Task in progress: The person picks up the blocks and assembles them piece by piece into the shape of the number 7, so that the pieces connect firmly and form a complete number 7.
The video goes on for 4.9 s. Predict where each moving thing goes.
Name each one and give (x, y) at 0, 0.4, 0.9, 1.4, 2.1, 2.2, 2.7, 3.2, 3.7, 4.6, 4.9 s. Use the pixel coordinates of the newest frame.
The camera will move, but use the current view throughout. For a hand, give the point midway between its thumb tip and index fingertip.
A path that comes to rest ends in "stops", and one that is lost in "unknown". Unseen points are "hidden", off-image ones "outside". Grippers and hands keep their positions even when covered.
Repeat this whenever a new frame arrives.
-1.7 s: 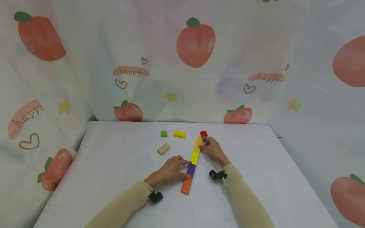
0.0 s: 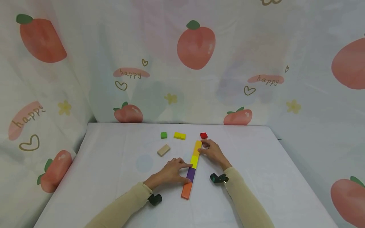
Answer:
right hand: (206, 145) (207, 144) (211, 138) (215, 132) (214, 132) (214, 132) (212, 133) (212, 135) (212, 136) (207, 136) (207, 136)

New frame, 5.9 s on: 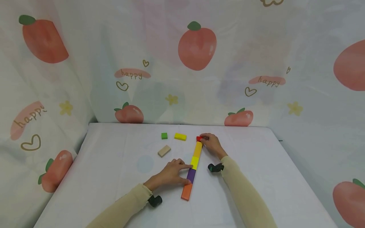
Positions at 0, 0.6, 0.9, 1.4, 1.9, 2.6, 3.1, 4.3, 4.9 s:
left hand: (199, 174) (199, 174) (199, 174) (199, 174) (199, 174) (198, 174) (190, 164) (179, 138) (182, 135)

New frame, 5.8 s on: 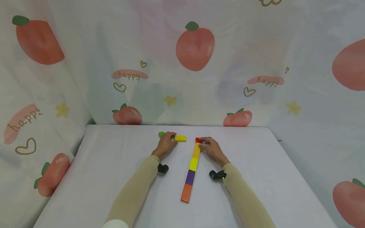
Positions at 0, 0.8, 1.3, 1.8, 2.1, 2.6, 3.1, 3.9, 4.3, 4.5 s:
yellow long block: (180, 138) (184, 140) (187, 140) stops
left hand: (183, 138) (187, 140) (190, 139) (192, 140) (193, 140) (193, 140) (193, 140) (191, 139) (188, 138) (186, 138)

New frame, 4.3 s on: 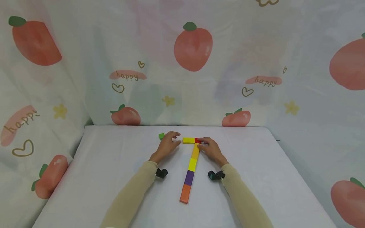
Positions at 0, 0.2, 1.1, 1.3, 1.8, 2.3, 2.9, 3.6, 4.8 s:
plain wooden block: (161, 152) (161, 152) (161, 152) (161, 152) (163, 152) (162, 152) (162, 152) (164, 150) (168, 144)
left hand: (187, 138) (185, 138) (172, 145) (169, 146) (168, 150) (168, 154) (167, 153) (169, 150) (173, 144)

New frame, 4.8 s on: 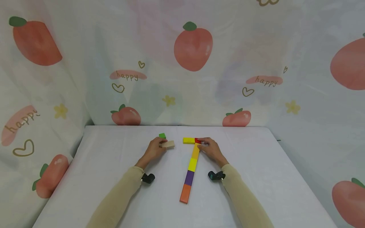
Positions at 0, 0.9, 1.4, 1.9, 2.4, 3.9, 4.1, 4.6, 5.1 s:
plain wooden block: (168, 144) (172, 142) (174, 141) (175, 141) stops
left hand: (173, 144) (177, 141) (179, 141) (180, 139) (181, 139) (182, 139) (181, 139) (179, 138) (176, 135)

